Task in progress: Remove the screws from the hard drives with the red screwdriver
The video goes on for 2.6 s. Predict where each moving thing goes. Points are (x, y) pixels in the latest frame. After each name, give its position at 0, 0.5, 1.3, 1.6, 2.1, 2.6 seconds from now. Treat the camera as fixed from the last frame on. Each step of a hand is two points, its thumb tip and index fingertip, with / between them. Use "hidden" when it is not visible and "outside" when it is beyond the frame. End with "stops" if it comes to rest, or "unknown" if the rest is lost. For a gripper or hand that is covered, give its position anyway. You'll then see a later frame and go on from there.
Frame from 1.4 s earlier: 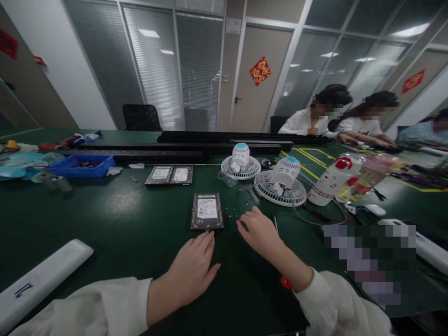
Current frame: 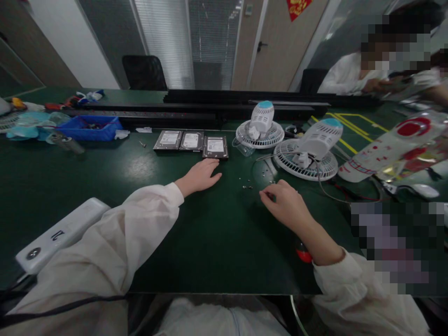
hard drive with rounded white label: (192, 141) (192, 141) (192, 141) (193, 141) (192, 149) (197, 190)
left hand: (221, 175)/(220, 165) (222, 165)/(221, 156) (204, 166)/(203, 156) (195, 156)/(196, 146) (196, 167)/(196, 159) (195, 216)/(206, 206)

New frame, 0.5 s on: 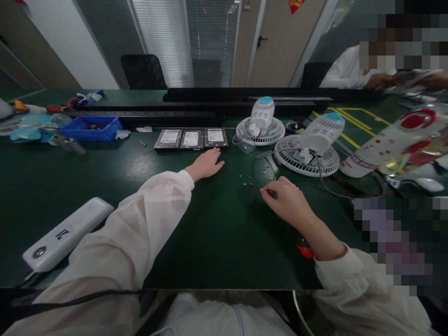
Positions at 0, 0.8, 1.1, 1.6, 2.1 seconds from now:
hard drive with rounded white label: (192, 139) (192, 139) (193, 138) (192, 146) (198, 187)
left hand: (223, 162)/(221, 152) (205, 163)/(204, 153) (196, 153)/(196, 143) (196, 164)/(196, 156) (197, 212)/(207, 203)

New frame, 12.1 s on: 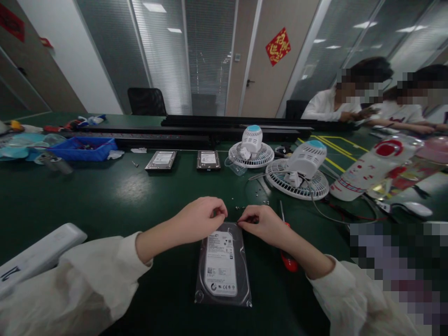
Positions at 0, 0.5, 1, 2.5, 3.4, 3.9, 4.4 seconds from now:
left hand: (224, 217)/(225, 221) (229, 225)/(234, 226) (229, 223)/(236, 226) stops

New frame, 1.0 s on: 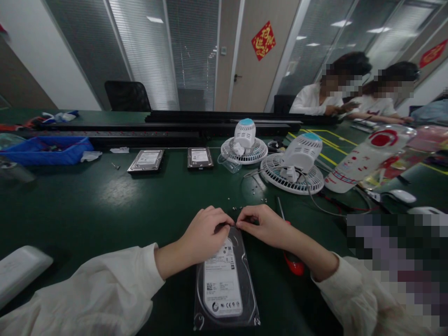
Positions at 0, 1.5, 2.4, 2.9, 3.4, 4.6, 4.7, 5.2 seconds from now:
red and black screwdriver: (289, 248) (289, 248) (289, 248) (289, 248) (289, 248) (364, 213) (392, 165) (275, 189)
left hand: (226, 226)/(235, 229) (225, 224)/(235, 228) (226, 223)/(236, 227) (226, 223)/(236, 226) (226, 223)/(235, 226) (235, 235)/(237, 224) stops
right hand: (236, 224)/(237, 229) (236, 225)/(238, 229) (236, 223)/(238, 228) (237, 228)/(237, 230) (236, 219)/(237, 226) (330, 218)/(350, 204) (356, 165)/(401, 143) (279, 175)/(285, 171)

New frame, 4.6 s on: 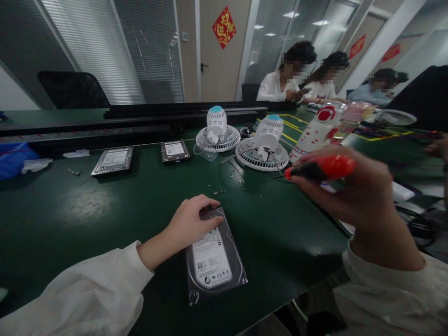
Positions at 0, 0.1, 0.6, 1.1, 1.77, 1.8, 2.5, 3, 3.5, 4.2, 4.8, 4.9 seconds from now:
red and black screwdriver: (311, 170) (325, 126) (248, 167) (262, 166) (260, 167) (259, 167) (241, 165) (217, 161) (225, 168) (239, 158) stops
left hand: (219, 216)/(220, 207) (219, 216)/(220, 207) (220, 217)/(221, 209) (222, 219)/(222, 210) (228, 226)/(229, 218) (228, 226)/(230, 218) (229, 226)/(229, 218) (222, 217)/(221, 211) stops
right hand: (290, 180)/(302, 164) (303, 131)/(330, 108) (249, 154)/(255, 150) (254, 143)/(276, 139) (253, 153)/(282, 139) (253, 153)/(281, 139) (227, 161)/(245, 131) (207, 163)/(212, 133) (227, 168)/(220, 150) (234, 156)/(235, 143) stops

